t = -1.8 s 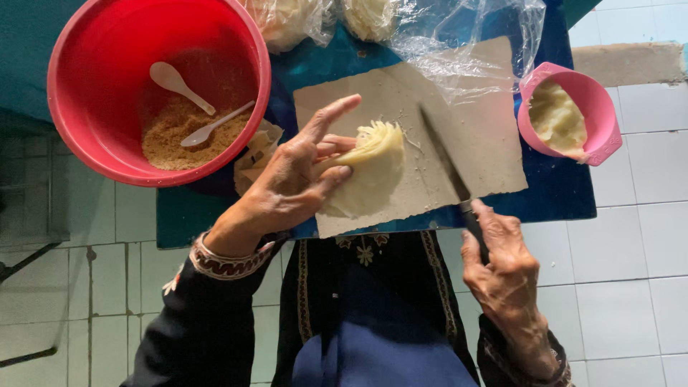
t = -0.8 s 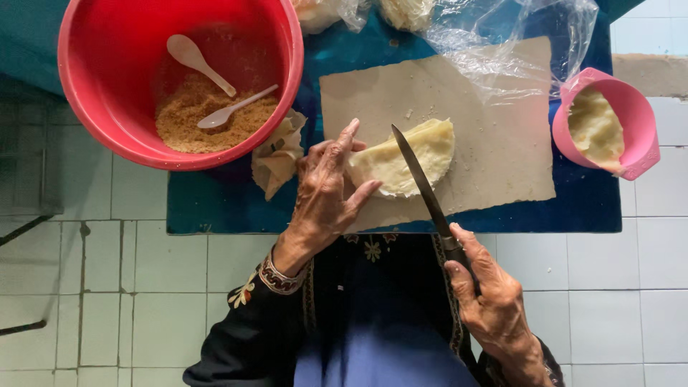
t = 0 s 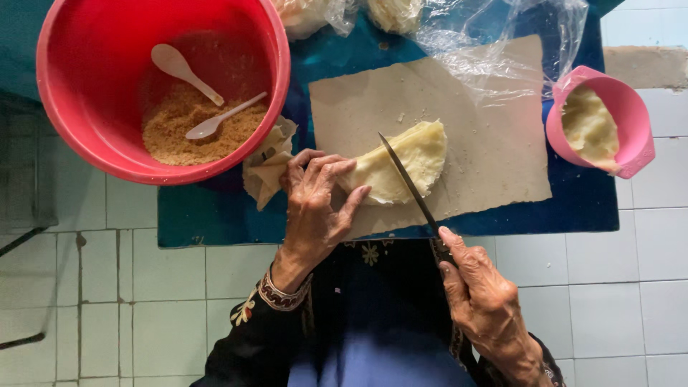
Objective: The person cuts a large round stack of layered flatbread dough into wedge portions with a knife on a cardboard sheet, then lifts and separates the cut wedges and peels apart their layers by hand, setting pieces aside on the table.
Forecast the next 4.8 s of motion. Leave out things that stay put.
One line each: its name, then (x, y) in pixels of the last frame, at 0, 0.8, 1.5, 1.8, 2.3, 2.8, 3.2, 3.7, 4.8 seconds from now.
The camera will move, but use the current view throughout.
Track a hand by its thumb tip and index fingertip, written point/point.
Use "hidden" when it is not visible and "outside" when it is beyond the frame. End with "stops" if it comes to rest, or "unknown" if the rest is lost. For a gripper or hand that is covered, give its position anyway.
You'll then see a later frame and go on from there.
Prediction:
kitchen knife with dark handle: (421, 204) (426, 200) (426, 200) (422, 196) (414, 192) (407, 185) (409, 190) (407, 188) (423, 218)
left hand: (365, 190)/(351, 162) (396, 193)/(389, 166) (388, 190)/(382, 160) (389, 190)/(383, 160) (393, 196)/(391, 169) (393, 197)/(392, 168) (393, 192)/(391, 166) (393, 187)/(390, 165) (395, 180)/(392, 156)
right hand: (444, 266)/(446, 228) (446, 266)/(449, 230) (439, 269)/(441, 228) (441, 268)/(442, 227) (444, 269)/(440, 224) (434, 259)/(430, 216) (437, 259)/(431, 216) (432, 247)/(428, 209) (451, 280)/(450, 242)

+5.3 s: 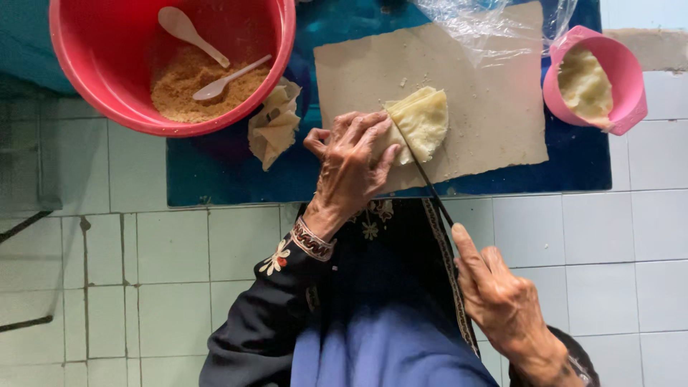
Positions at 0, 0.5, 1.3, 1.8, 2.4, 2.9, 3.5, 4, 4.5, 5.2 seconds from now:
kitchen knife with dark handle: (425, 177) (507, 161) (459, 53) (459, 53) (459, 53) (459, 53) (459, 53) (472, 89) (422, 175) (425, 191)
folded layered dough stack: (419, 123) (419, 123) (404, 124) (406, 127) (418, 137) (449, 147) (412, 123) (421, 114) stops
smaller layered dough wedge: hidden (374, 136) (374, 141) (369, 146) (370, 156) (364, 160) (361, 138) (366, 135) stops
left hand: (397, 150)/(390, 120) (376, 143)/(356, 118) (380, 145)/(370, 109) (371, 151)/(359, 114) (369, 161)/(367, 132) (364, 161)/(353, 135) (356, 139)/(353, 108) (356, 139)/(357, 103) (359, 137)/(356, 97) (359, 133)/(338, 77)
right hand: (460, 263)/(461, 224) (502, 215)/(507, 179) (418, 130)/(407, 87) (417, 131)/(418, 107) (429, 146)/(418, 116) (461, 159)/(453, 129) (424, 130)/(417, 104) (475, 146)/(482, 103) (442, 241)/(445, 194) (453, 267)/(455, 218)

